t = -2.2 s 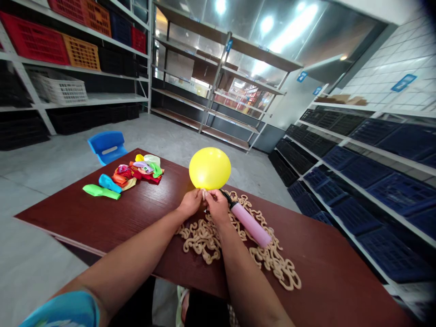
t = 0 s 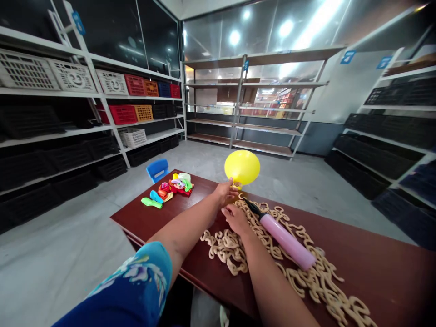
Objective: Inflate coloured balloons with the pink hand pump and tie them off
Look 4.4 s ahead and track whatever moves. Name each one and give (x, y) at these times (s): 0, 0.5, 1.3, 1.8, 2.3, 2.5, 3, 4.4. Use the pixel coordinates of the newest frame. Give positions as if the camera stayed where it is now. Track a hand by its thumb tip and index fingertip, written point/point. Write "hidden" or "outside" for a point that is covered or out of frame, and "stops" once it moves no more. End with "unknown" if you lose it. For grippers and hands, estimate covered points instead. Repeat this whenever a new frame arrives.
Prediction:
yellow balloon: (242, 167) (235, 184) stops
light green balloon: (150, 203) (150, 203) (176, 204) (216, 208) (232, 199) (218, 191) (210, 188) (210, 193)
pink hand pump: (282, 237) (282, 237) (282, 237) (282, 237) (282, 237) (282, 237) (291, 232) (257, 228)
left hand: (233, 180)/(236, 186) (178, 192)/(181, 191) (174, 202)/(174, 202) (216, 202)/(215, 205) (230, 194)/(237, 203) (223, 193)/(227, 194) (219, 191)/(219, 185) (222, 194)/(220, 187)
right hand: (224, 209)/(223, 213) (224, 209)/(223, 213) (222, 209)/(221, 212) (225, 205)/(223, 204) (231, 203)/(229, 202) (223, 207)/(223, 203) (256, 203)/(256, 200) (256, 241)/(261, 227)

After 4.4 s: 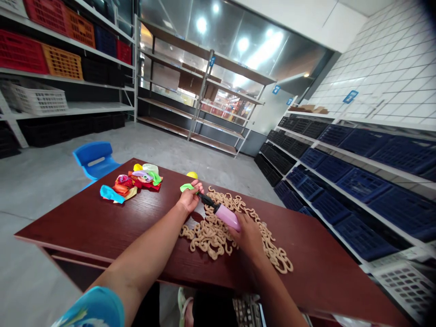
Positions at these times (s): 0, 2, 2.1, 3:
light green balloon: (187, 187) (183, 128) (188, 121) (202, 101)
pink hand pump: (225, 215) (210, 191) (211, 191) (216, 192)
left hand: (200, 187)/(197, 180) (197, 146)/(196, 141) (198, 143)/(196, 139) (211, 129)/(207, 128)
right hand: (231, 226)/(234, 214) (215, 206)/(220, 198) stops

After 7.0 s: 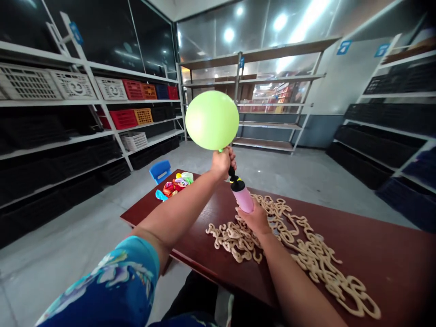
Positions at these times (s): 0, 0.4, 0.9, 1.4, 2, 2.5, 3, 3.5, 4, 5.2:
light green balloon: (212, 120) (192, 105) (212, 131) (176, 114) (196, 123) (181, 113) (203, 132) (179, 107) (203, 131) (193, 114)
left hand: (233, 150)/(230, 151) (221, 134)/(219, 135) (232, 157)/(229, 157) (211, 139)/(207, 139) (223, 151)/(220, 151) (215, 141)/(211, 141) (226, 160)/(223, 160) (211, 140)/(207, 140) (225, 160)/(222, 161) (225, 148)/(220, 147)

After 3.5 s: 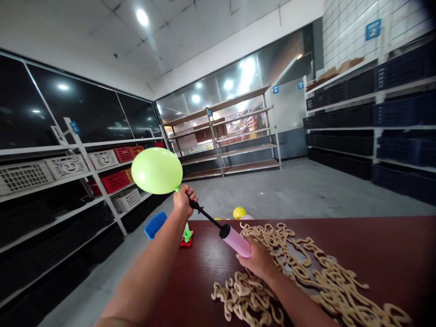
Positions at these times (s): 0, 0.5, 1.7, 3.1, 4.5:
light green balloon: (157, 171) (182, 182) (169, 173) (139, 172) (162, 186)
pink hand pump: (234, 239) (231, 238) (239, 235) (233, 250) (232, 253)
left hand: (190, 189)/(187, 190) (208, 203)/(205, 205) (205, 193)/(200, 193) (185, 190)/(181, 190) (206, 207)/(203, 210)

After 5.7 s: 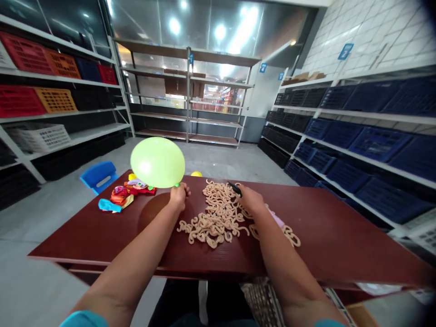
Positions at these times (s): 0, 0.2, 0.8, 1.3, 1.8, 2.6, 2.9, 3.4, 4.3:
light green balloon: (157, 163) (176, 156) (219, 169) (229, 160) (210, 156) (189, 148) (195, 160) (201, 164) (219, 174)
small beige balloon clip: hidden hidden hidden hidden hidden (214, 189) (204, 195) (205, 189) (197, 186)
left hand: (187, 188)/(185, 187) (193, 185)/(190, 186) (206, 195)/(202, 194) (208, 190)/(207, 198) (193, 182)/(191, 186) (187, 178)/(189, 181) (195, 181)/(199, 184) (202, 189)/(201, 196) (202, 185)/(202, 192)

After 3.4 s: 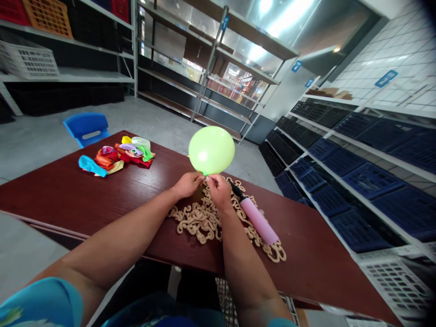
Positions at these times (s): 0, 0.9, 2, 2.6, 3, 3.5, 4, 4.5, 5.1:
light green balloon: (211, 150) (231, 168) (212, 145) (216, 156) (210, 155) (208, 155) (212, 151) (206, 154) (206, 154)
small beige balloon clip: (208, 179) (202, 174) (200, 174) (204, 179) (203, 179) (207, 181) (206, 180) stops
left hand: (205, 178)/(201, 185) (206, 174)/(203, 181) (199, 167)/(199, 174) (203, 176)/(201, 183) (204, 179)/(203, 185) (207, 179)/(208, 186) (204, 177)/(204, 184) stops
right hand: (210, 178)/(208, 178) (223, 173)/(205, 175) (203, 182)/(200, 180) (207, 179)/(204, 178) (206, 178)/(205, 179) (210, 181)/(210, 181) (210, 177)/(207, 180) (207, 179)/(206, 181) (206, 179)/(207, 177)

